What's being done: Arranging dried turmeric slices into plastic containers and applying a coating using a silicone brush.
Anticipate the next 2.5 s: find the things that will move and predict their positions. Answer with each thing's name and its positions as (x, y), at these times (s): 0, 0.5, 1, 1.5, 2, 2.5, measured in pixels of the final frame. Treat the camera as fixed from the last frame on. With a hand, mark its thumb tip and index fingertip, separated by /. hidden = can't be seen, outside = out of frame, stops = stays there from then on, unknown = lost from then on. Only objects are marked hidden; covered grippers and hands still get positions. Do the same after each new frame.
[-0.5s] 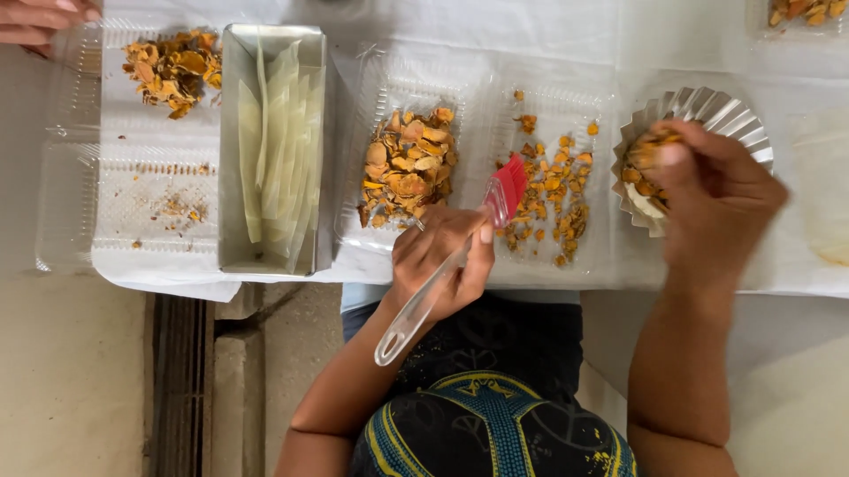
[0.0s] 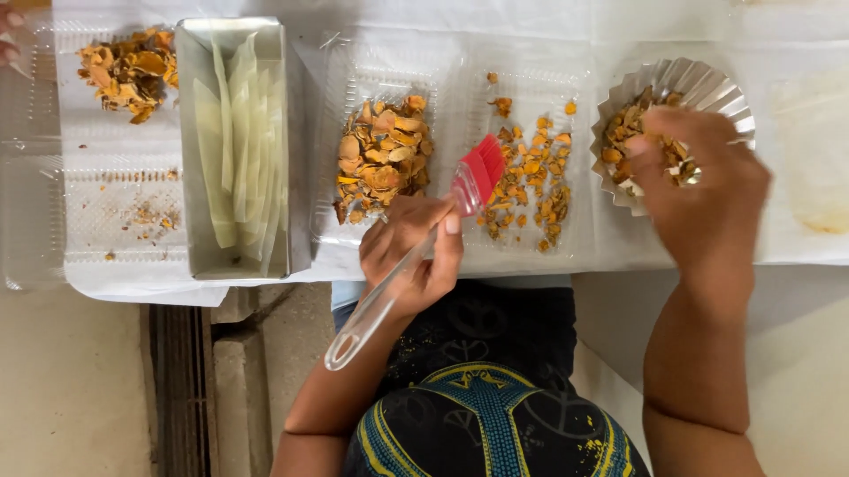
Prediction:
red silicone brush with clear handle: (421, 250) (401, 252) (403, 257) (434, 252) (426, 249) (425, 249)
pinch of dried turmeric slices: hidden (506, 180) (538, 175) (547, 150) (666, 125) hidden
left hand: (453, 218)/(451, 204) (436, 218)/(435, 206) (439, 218)/(444, 209) (466, 228)/(469, 216) (460, 217)/(459, 205) (458, 219)/(458, 207)
right hand: (630, 146)/(639, 126) (501, 204)/(502, 152) (516, 172)/(505, 158) (546, 140)/(549, 114) (673, 130)/(680, 113) (542, 229)/(534, 171)

